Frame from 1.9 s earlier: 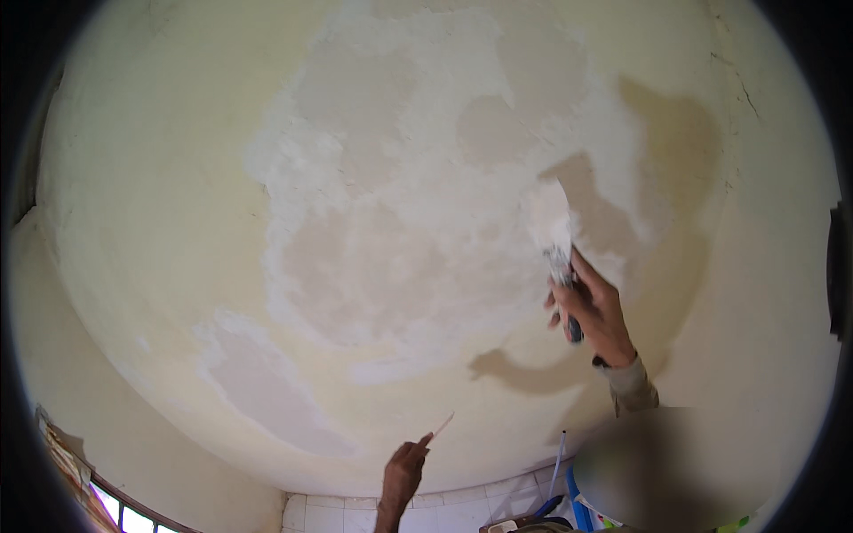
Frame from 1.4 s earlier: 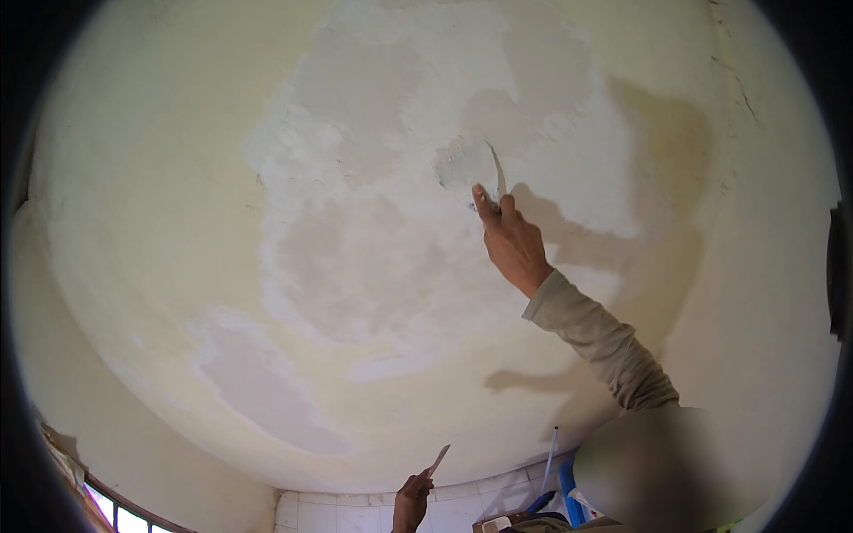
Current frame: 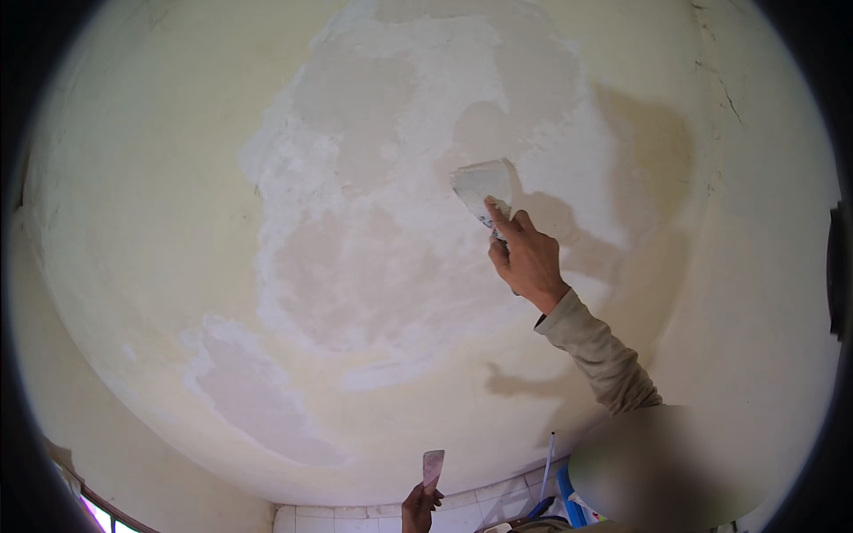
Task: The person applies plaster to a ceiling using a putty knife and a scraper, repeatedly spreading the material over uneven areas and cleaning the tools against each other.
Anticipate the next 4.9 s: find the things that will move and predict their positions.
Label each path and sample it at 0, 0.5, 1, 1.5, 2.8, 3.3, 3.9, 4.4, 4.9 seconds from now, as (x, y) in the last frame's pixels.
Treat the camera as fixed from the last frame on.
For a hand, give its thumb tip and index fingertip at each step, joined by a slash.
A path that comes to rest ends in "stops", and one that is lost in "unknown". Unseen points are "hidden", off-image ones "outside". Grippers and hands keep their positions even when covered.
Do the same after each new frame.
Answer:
wide metal putty knife with black handle: (494, 213) (463, 210) (447, 200) (464, 152) (447, 130) (417, 70) (468, 141) (465, 163) (496, 104)
narrow scraper with pink blade: (429, 484) (455, 492) (457, 502) (454, 500) (464, 509) (463, 505) (458, 501) (459, 499) (452, 503)
left hand: (430, 491)/(437, 489) (456, 497)/(462, 493) (455, 508)/(463, 504) (452, 507)/(459, 506) (462, 515)/(469, 513) (461, 515)/(466, 508) (457, 509)/(465, 508) (456, 507)/(463, 504) (449, 509)/(457, 510)
right hand: (496, 241)/(492, 202) (467, 232)/(460, 194) (452, 223)/(447, 185) (494, 163)/(459, 149) (448, 149)/(446, 118) (425, 84)/(416, 54) (474, 153)/(460, 125) (472, 172)/(454, 145) (523, 117)/(490, 98)

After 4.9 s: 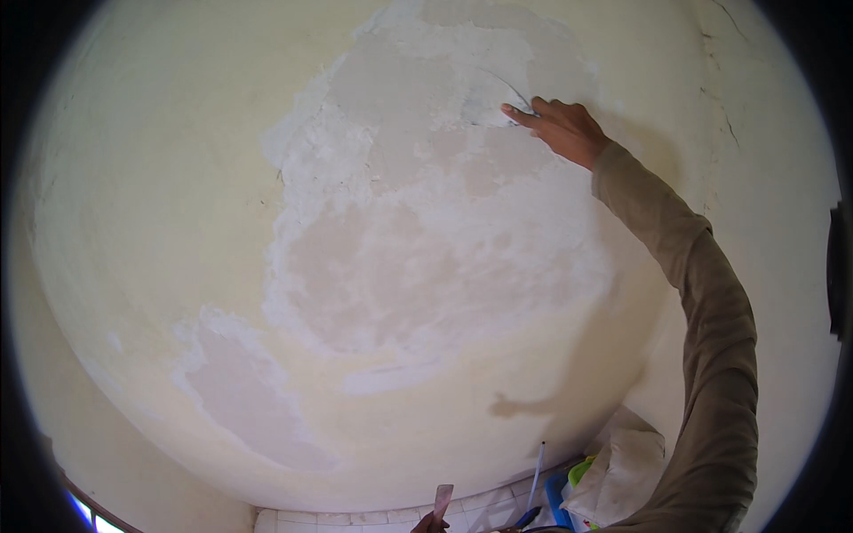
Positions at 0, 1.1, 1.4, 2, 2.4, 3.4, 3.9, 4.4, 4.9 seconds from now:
wide metal putty knife with black handle: (513, 113) (458, 86) (480, 177) (474, 223) (521, 423) outside outside stops
narrow scraper with pink blade: (440, 512) (438, 509) (444, 517) (452, 504) (451, 520) (456, 512) (476, 518) (492, 522) (492, 524)
left hand: (437, 517)/(444, 518) (436, 516)/(445, 517) (441, 524)/(448, 524) (448, 511)/(456, 511) (452, 528)/(458, 527) (457, 513)/(462, 517) (471, 514)/(472, 516) (489, 524)/(489, 527) (489, 525)/(488, 529)
right hand: (539, 129)/(508, 107) (463, 105)/(456, 76) (488, 199)/(475, 167) (484, 245)/(474, 212) (527, 425)/(518, 425) outside outside outside outside

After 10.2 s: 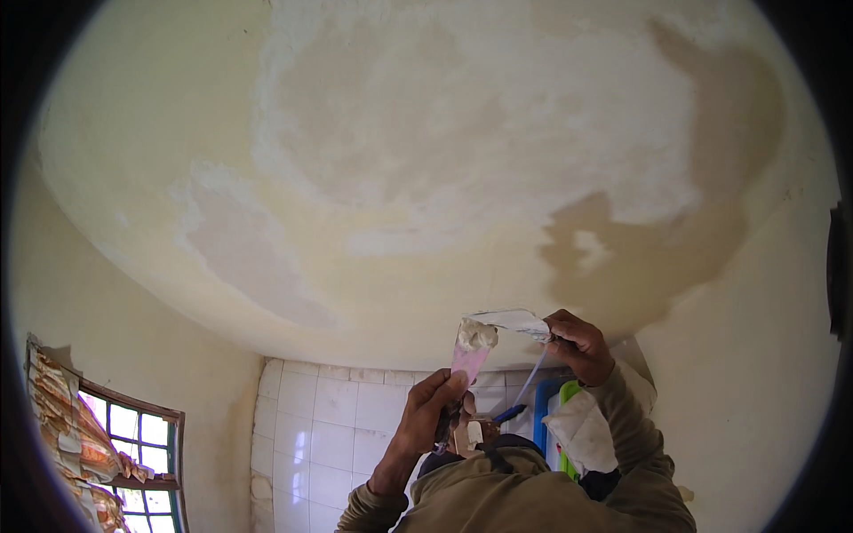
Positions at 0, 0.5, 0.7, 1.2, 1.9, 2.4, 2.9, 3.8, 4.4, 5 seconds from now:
wide metal putty knife with black handle: (533, 328) (528, 311) (549, 303) (521, 325) (531, 322) (524, 363) (527, 351) (522, 432) (525, 425) (528, 420)
narrow scraper with pink blade: (462, 373) (460, 372) (454, 368) (455, 379) (454, 376) (459, 352) (396, 378) (373, 461) (406, 485) (410, 487)
left hand: (458, 378)/(467, 387) (458, 377)/(462, 389) (452, 375)/(457, 386) (448, 384)/(454, 395) (451, 378)/(459, 388) (434, 368)/(450, 343) (383, 400)/(391, 387) (377, 474)/(382, 465) (406, 495)/(414, 484) (411, 496)/(418, 486)
right hand: (549, 349)/(540, 330) (558, 325)/(546, 309) (570, 324)/(560, 305) (545, 332)/(530, 320) (555, 338)/(544, 322) (549, 375)/(534, 366) (550, 383)/(532, 359) (536, 454)/(528, 423) outside/(506, 513) (531, 433)/(524, 410)

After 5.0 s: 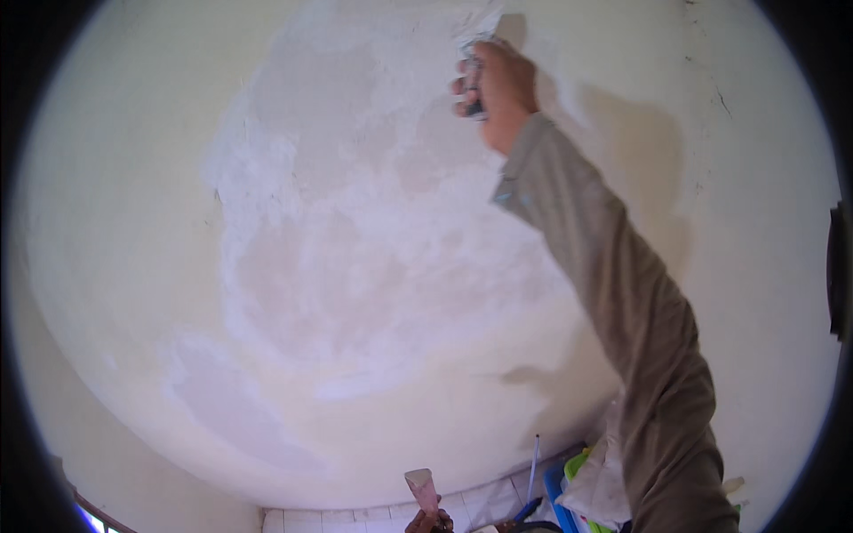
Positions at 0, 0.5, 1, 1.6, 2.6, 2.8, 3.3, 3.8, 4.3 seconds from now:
wide metal putty knife with black handle: (476, 56) (509, 73) (541, 175) (501, 66) (518, 136) (490, 102) (552, 149) (486, 77) (489, 166)
narrow scraper with pink blade: (428, 502) (397, 510) (404, 501) (403, 507) (409, 508) (402, 504) (384, 492) (403, 507) (399, 516)
left hand: (432, 513)/(440, 502) (403, 521)/(416, 520) (409, 515)/(421, 524) (406, 513)/(418, 521) (412, 515)/(425, 523) (406, 512)/(418, 520) (389, 501)/(399, 509) (407, 511)/(415, 519) (401, 519)/(412, 527)
right hand: (478, 46)/(466, 48) (525, 98)/(516, 75) (543, 207)/(543, 172) (516, 82)/(501, 58) (551, 156)/(521, 134) (535, 113)/(492, 99) (560, 174)/(552, 148) (501, 98)/(489, 79) (497, 199)/(491, 165)

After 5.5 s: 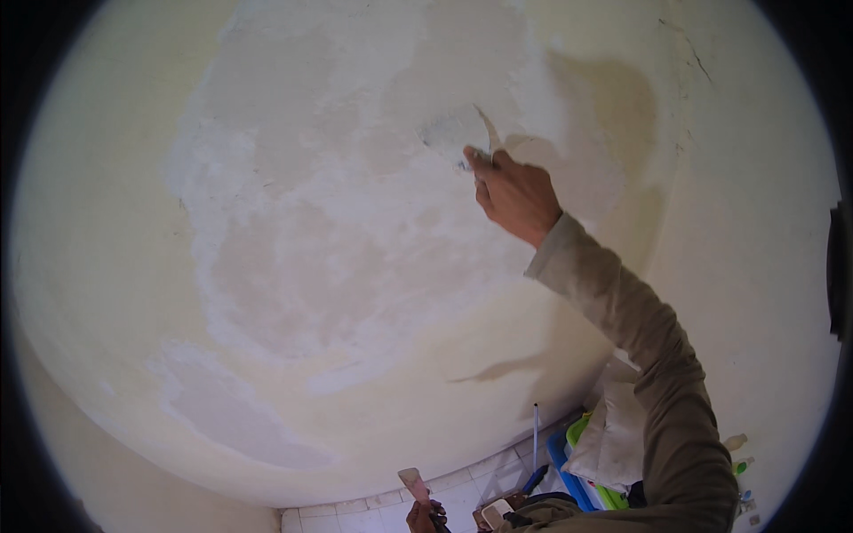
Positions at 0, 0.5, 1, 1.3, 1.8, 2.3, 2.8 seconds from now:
wide metal putty knife with black handle: (472, 155) (509, 242) (481, 219) (497, 223) (437, 259) (454, 224) (439, 202)
left hand: (425, 501)/(435, 505) (428, 495)/(441, 498) (427, 483)/(430, 475) (414, 491)/(424, 497) (416, 487)/(429, 490) (416, 491)/(425, 489) (409, 494)/(420, 497)
right hand: (484, 181)/(473, 153) (519, 270)/(510, 239) (492, 245)/(479, 216) (490, 241)/(497, 207) (435, 280)/(437, 244) (455, 250)/(452, 220) (428, 222)/(445, 190)

